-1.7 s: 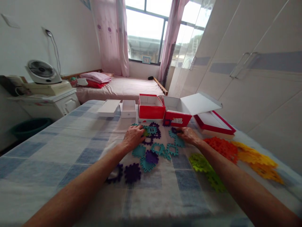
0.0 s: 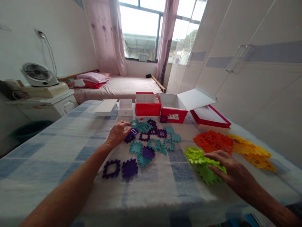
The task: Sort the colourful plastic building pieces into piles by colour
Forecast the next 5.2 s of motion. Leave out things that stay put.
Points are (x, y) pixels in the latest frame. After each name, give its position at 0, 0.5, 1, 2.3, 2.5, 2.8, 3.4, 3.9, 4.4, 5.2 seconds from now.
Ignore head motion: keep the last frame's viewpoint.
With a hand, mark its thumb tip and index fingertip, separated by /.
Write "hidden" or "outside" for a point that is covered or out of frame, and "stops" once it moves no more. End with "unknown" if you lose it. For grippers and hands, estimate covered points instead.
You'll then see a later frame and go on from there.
bunch of teal pieces: hidden hidden (133, 120) (140, 125) (144, 126) (151, 129) (153, 128) (157, 126) (145, 128) (124, 123)
teal frame pieces: (155, 144) (155, 144) (155, 144) (155, 144) (155, 144) (155, 144) (155, 144) (155, 144) (155, 144) (164, 141)
left hand: (131, 127)/(132, 126) (144, 129)/(144, 128) (133, 116)/(135, 119) (139, 126)/(139, 121) (142, 126)/(143, 122) (146, 129)/(147, 128) (151, 128)/(149, 126) (154, 125)/(154, 124) (152, 118)/(153, 120) (122, 114)/(124, 115)
right hand: (209, 164)/(205, 158) (176, 140)/(173, 131) (176, 131)/(178, 133) (171, 146)/(168, 140) (171, 139)/(167, 131) (155, 132)/(150, 125) (157, 135)/(156, 125) (158, 126)/(159, 120) (144, 130)/(147, 112) (162, 142)/(161, 140)

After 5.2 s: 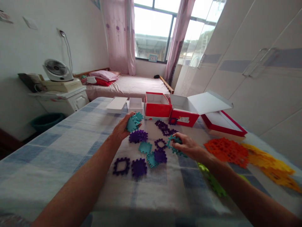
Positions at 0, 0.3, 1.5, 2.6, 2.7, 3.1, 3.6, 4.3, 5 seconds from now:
purple square frame piece: (121, 166) (121, 166) (121, 166) (121, 166) (121, 166) (121, 166) (118, 168) (144, 160) hidden
solid purple square piece: (139, 168) (139, 168) (139, 168) (139, 168) (139, 168) (139, 168) (143, 165) (148, 162) hidden
bunch of teal pieces: (134, 122) (136, 124) (134, 123) (134, 122) (133, 121) (129, 119) (130, 121) (148, 125) (175, 146)
teal frame pieces: (175, 144) (153, 158) (162, 173) stops
left hand: (133, 113)/(135, 114) (136, 115)/(137, 117) (135, 115)/(136, 116) (135, 114)/(135, 115) (132, 112)/(133, 114) (129, 111)/(128, 112) (130, 112)/(130, 112) (144, 117)/(147, 114) (169, 149)/(169, 136)
right hand: (172, 145)/(171, 143) (157, 160)/(153, 156) (165, 145)/(166, 145) (154, 150)/(151, 136) (143, 147)/(139, 134) (144, 135)/(141, 133) (123, 186)/(113, 173) (147, 171)/(140, 158) (187, 143)/(184, 137)

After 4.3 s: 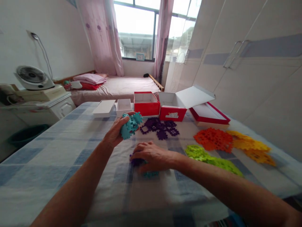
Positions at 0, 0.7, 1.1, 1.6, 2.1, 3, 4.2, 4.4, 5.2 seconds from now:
bunch of teal pieces: (131, 125) (152, 145) (162, 147) (173, 150) (171, 153) stops
left hand: (130, 118)/(134, 114) (158, 146)/(158, 134) (169, 155)/(169, 140) (181, 165)/(182, 142) (187, 163)/(186, 144) (187, 161)/(187, 144) (155, 134)/(156, 138) stops
right hand: (139, 172)/(131, 160) (177, 138)/(174, 133) (173, 134)/(172, 126) (183, 125)/(181, 119) (247, 163)/(245, 157) (239, 161)/(237, 156) stops

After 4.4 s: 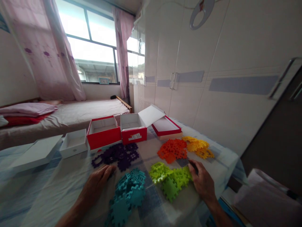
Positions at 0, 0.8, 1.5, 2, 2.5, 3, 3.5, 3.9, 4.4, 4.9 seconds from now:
bunch of orange pieces: (173, 149) (173, 149) (170, 149) (168, 147) (168, 149) (163, 149) (164, 147) (164, 145) (148, 118) (128, 124)
right hand: (190, 164)/(189, 160) (191, 165)/(189, 161) (171, 150)/(176, 138) (159, 154)/(164, 140) (168, 142)/(172, 139) (160, 151)/(163, 139) (162, 147)/(162, 140) (163, 143)/(164, 137) (145, 111)/(148, 108) (145, 125)/(144, 121)

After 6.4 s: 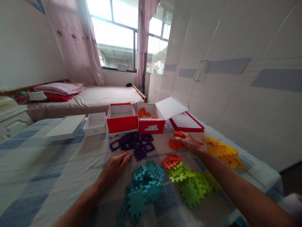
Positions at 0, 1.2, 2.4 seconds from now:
small bunch of orange pieces: (178, 139) (175, 144) (172, 148)
orange lattice piece: (171, 161) (171, 161) (170, 150)
right hand: (176, 138)/(173, 134) (172, 149)/(170, 143) (175, 150)/(167, 144)

